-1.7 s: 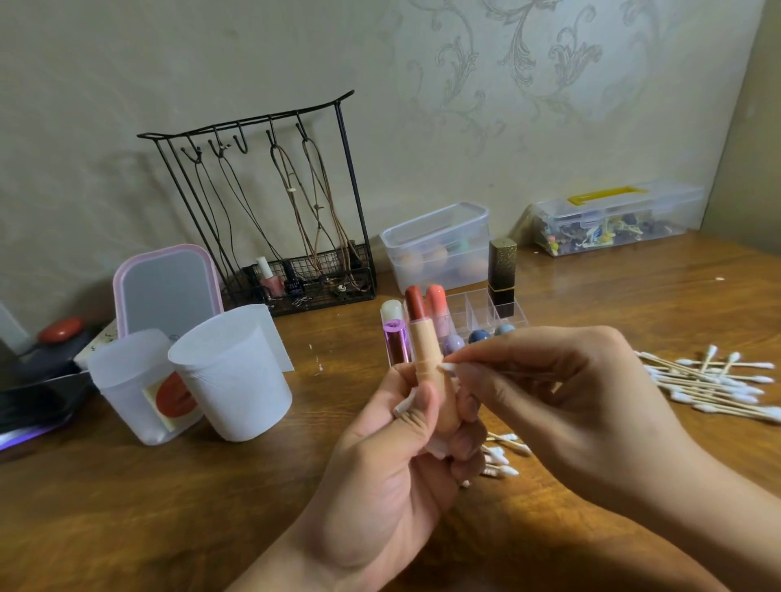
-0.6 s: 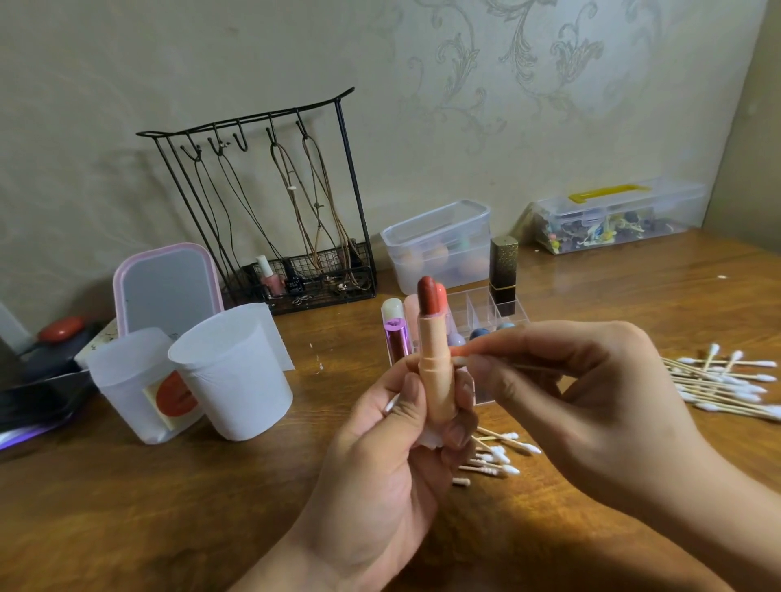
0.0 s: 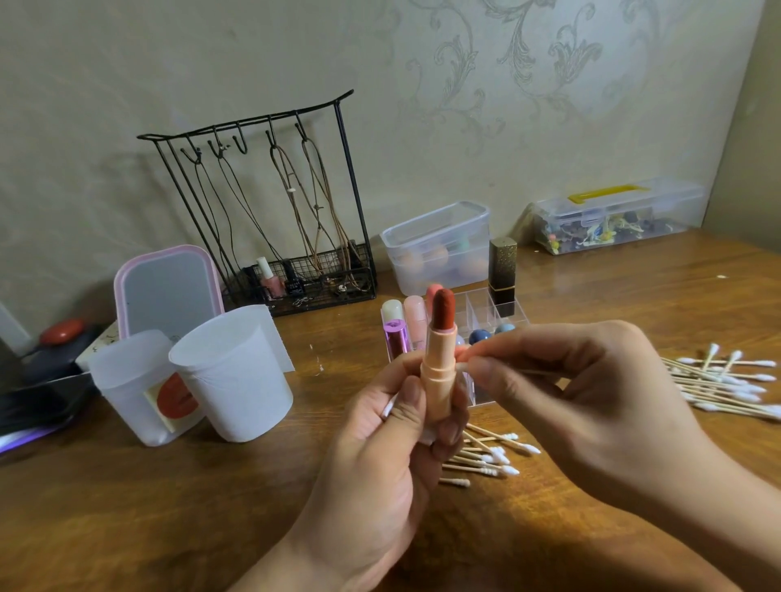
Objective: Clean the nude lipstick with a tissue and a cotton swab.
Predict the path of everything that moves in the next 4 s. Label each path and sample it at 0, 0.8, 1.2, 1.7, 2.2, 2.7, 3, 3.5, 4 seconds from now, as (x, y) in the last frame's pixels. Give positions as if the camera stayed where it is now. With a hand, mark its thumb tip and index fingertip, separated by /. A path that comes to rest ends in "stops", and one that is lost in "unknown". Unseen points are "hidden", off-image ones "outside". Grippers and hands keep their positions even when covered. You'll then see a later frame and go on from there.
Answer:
nude lipstick: (439, 356) (435, 357) (435, 353) (435, 357) (439, 367) (454, 362) (450, 361) (452, 366) (454, 373)
crumpled white tissue: (423, 435) (425, 437) (424, 437) (407, 404) (433, 449) (402, 412) (401, 411) (408, 412) (437, 459)
wooden cotton swab: (512, 371) (509, 378) (503, 373) (500, 378) (503, 380) (520, 353) (517, 355) (505, 369) (509, 361)
left hand: (432, 386)/(465, 363) (436, 379)/(473, 364) (430, 379)/(458, 357) (442, 384)/(453, 377) (433, 386)/(471, 380) (456, 391)/(464, 389) (453, 385)/(459, 390) (459, 393)/(464, 392) (448, 396)/(476, 388)
right hand: (467, 375)/(448, 374) (466, 382)/(447, 382) (463, 373)/(449, 365) (456, 374)/(449, 371) (463, 372)/(454, 374) (473, 349)/(485, 366) (479, 351)/(488, 376) (467, 359)/(479, 378) (470, 350)/(477, 357)

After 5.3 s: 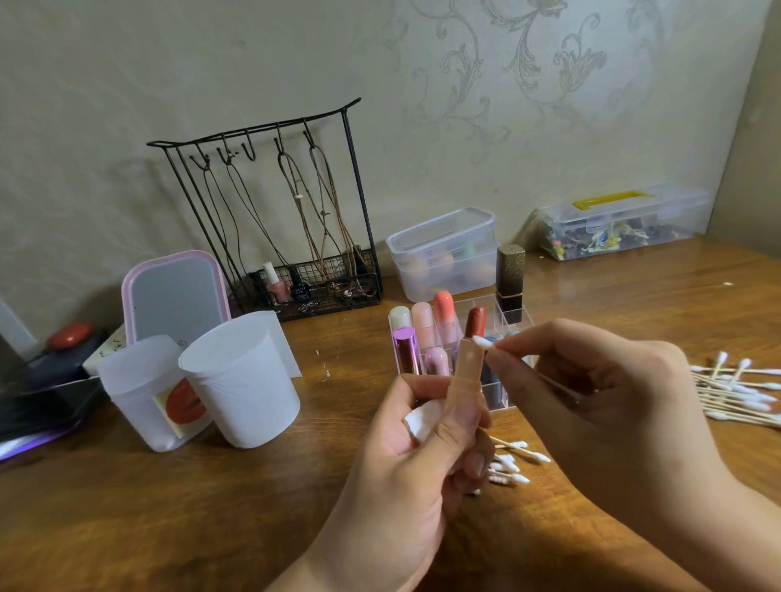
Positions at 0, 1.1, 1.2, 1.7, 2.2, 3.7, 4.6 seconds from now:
nude lipstick: (466, 380) (455, 392) stops
crumpled white tissue: (422, 421) (433, 473) (436, 475) (429, 430) (428, 430) (437, 474) (438, 473)
wooden cotton swab: (535, 372) (513, 400) (516, 382) (522, 382) (523, 381) (516, 397) (524, 381)
left hand: (489, 393)/(476, 399) (474, 411)/(490, 395) (475, 406)/(482, 402) (498, 429)/(477, 402) (478, 401)/(476, 404) (463, 409)/(474, 398) (465, 413)/(482, 406)
right hand: (485, 365)/(489, 374) (469, 395)/(477, 404) (479, 380)/(483, 391) (479, 374)/(483, 385) (481, 377)/(481, 382) (477, 383)/(478, 393) (480, 375)/(481, 380)

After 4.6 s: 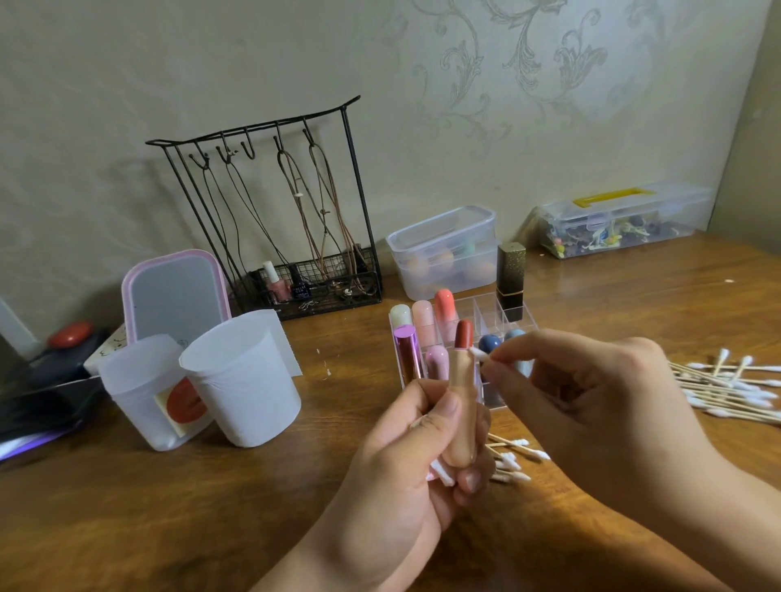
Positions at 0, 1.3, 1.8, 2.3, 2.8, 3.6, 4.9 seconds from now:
crumpled white tissue: (439, 471) (442, 473) (439, 471) (447, 472) (426, 461) (435, 474) (434, 473)
left hand: (466, 410)/(483, 404) (463, 397)/(496, 404) (448, 400)/(504, 407) (469, 410)/(499, 397) (460, 398)/(492, 392) (468, 408)/(480, 386) (446, 400)/(497, 408)

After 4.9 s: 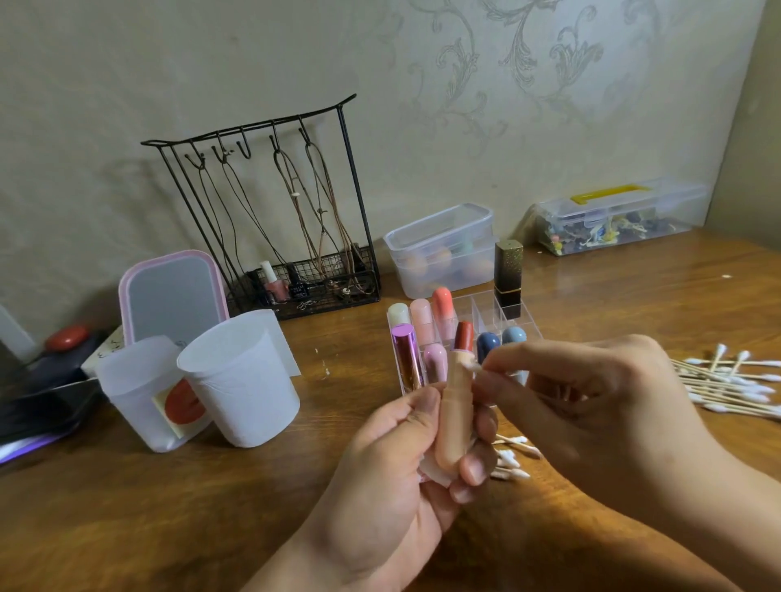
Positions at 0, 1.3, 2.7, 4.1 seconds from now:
nude lipstick: (456, 397) (450, 370) (453, 365) (432, 357)
crumpled white tissue: (433, 471) (409, 413) (437, 454) (423, 439)
left hand: (445, 398)/(496, 406) (491, 433)/(475, 370) (453, 372)/(491, 369) (433, 372)/(458, 362)
right hand: (484, 377)/(481, 387) (492, 398)/(509, 420) (492, 393)/(481, 398) (481, 395)/(490, 396)

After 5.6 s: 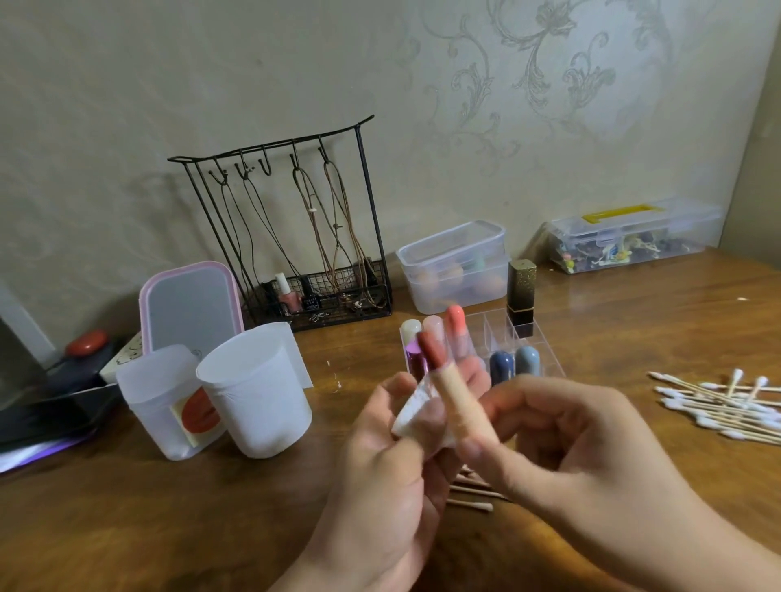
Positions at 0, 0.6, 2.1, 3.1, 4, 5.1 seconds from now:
nude lipstick: (456, 393) (470, 372) (445, 373) (340, 368) (337, 376) (378, 368)
crumpled white tissue: (414, 409) (450, 391) hidden (354, 421) (339, 420) (368, 394)
nude lipstick cap: hidden hidden hidden (443, 446) (435, 445) (435, 383)
left hand: (457, 399)/(454, 364) (459, 391)/(482, 353) (467, 383)/(495, 396) (371, 376)/(378, 376) (375, 378)/(372, 382) (422, 377)/(441, 376)
right hand: (461, 461)/(466, 436) (471, 427)/(486, 420) (489, 413)/(457, 478) (642, 397)/(660, 394) (432, 454)/(431, 432) (486, 364)/(470, 353)

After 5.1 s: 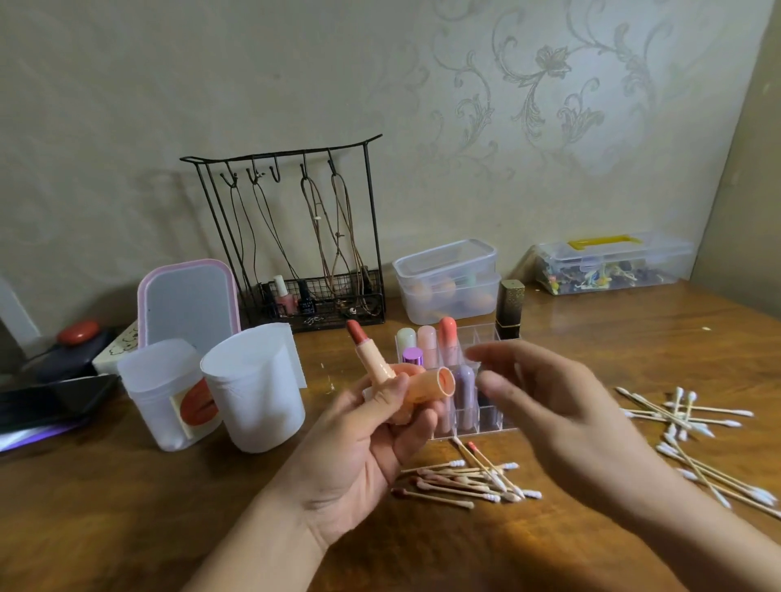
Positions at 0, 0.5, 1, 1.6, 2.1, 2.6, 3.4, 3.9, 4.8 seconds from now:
nude lipstick: (379, 370) (374, 364) (388, 376) (421, 381) (399, 368) (408, 374) (409, 380) (423, 389) (407, 381)
crumpled white tissue: (370, 393) (372, 397) (374, 401) (399, 412) (375, 399) (380, 404) (385, 405) (396, 415) (380, 408)
nude lipstick cap: (431, 386) (422, 387) (438, 401) (456, 408) (435, 401) (440, 417) (442, 423) (451, 435) (437, 429)
wooden cotton swab: hidden hidden (530, 387) (524, 383) (513, 408) (486, 423) (482, 434) (475, 436) (475, 427)
left hand: (419, 380)/(436, 380) (400, 370)/(429, 374) (421, 375)/(436, 409) (457, 411)/(467, 390) (433, 393)/(441, 393) (442, 397)/(449, 407) (441, 393)/(447, 424) (447, 408)/(462, 434) (430, 397)/(435, 410)
right hand: (476, 372)/(463, 361) (504, 396)/(485, 420) (455, 449)/(479, 403) (506, 376)/(502, 421) (505, 387)/(495, 429) (479, 429)/(483, 452) (474, 431)/(474, 452) (470, 443)/(475, 468) (479, 433)/(479, 457)

